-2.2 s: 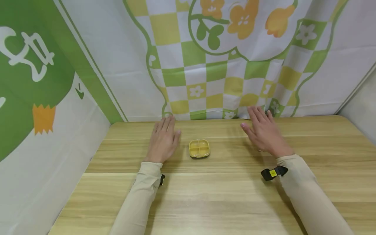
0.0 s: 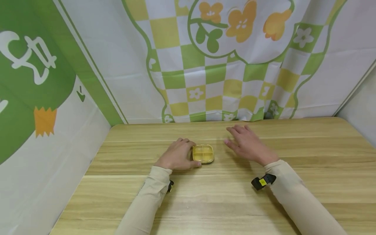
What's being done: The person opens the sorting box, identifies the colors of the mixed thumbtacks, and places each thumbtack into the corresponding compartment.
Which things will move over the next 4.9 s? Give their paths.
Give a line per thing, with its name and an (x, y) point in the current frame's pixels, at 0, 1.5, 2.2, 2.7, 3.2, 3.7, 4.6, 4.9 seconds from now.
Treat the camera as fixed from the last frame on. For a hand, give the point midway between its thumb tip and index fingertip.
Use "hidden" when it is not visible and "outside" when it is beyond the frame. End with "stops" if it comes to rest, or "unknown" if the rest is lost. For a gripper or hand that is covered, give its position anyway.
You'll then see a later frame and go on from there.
yellow four-compartment sorting box with clear hinged lid: (203, 154) (210, 160) stops
left hand: (193, 154) (200, 160) (200, 161) (200, 161) (200, 161) (200, 162) stops
right hand: (220, 134) (207, 159) stops

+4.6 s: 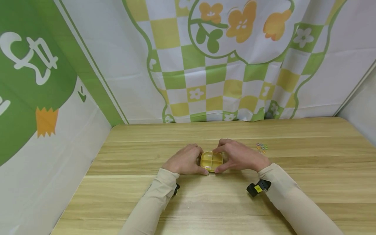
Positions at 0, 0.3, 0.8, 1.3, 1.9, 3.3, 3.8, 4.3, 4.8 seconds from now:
right hand: (208, 161) (208, 161) (209, 160) (209, 159) (210, 157) (212, 149) (211, 146) stops

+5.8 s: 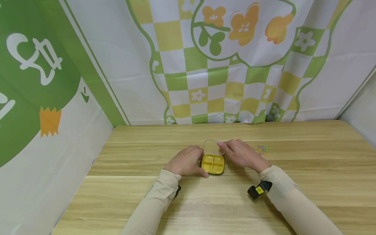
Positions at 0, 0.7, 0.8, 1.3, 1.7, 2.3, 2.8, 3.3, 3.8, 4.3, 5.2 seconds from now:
left hand: (200, 166) (200, 166) (200, 165) (203, 162) (204, 162) (204, 161) stops
right hand: (213, 147) (213, 147) (213, 147) (211, 150) (214, 149) (221, 148) (231, 145) (239, 146) (240, 145) (240, 146) (253, 151)

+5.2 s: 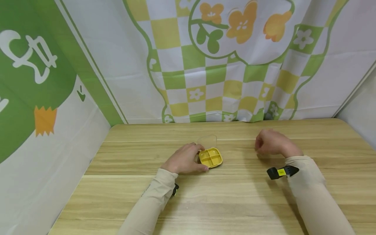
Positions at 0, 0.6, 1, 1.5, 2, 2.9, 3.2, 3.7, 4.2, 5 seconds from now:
small pinkish thumbtack: hidden (259, 153) (258, 152) hidden hidden hidden hidden hidden hidden (237, 148)
right hand: (251, 150) (255, 151) (254, 151) (255, 151) (254, 151) (253, 151) (253, 151) (248, 149) (241, 147) (231, 146)

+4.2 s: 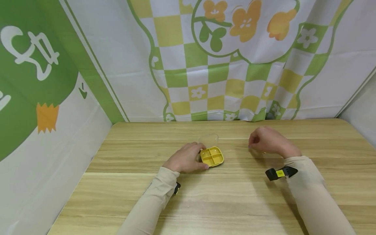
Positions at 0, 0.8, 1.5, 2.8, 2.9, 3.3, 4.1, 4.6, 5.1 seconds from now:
small pinkish thumbtack: hidden (239, 148) (235, 149) (228, 150) (227, 150) (224, 150) (219, 150) (216, 151) (214, 152)
right hand: (243, 146) (233, 145) (229, 146) unknown

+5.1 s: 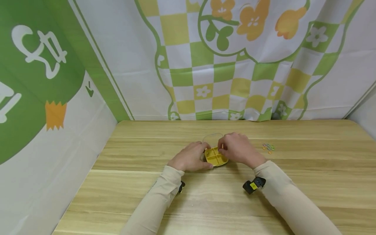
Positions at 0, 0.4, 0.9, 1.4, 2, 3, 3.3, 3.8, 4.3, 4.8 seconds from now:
right hand: (213, 149) (213, 149) (212, 149) (211, 149) (212, 148) (218, 148) (220, 148) (226, 147) (230, 146) (239, 142)

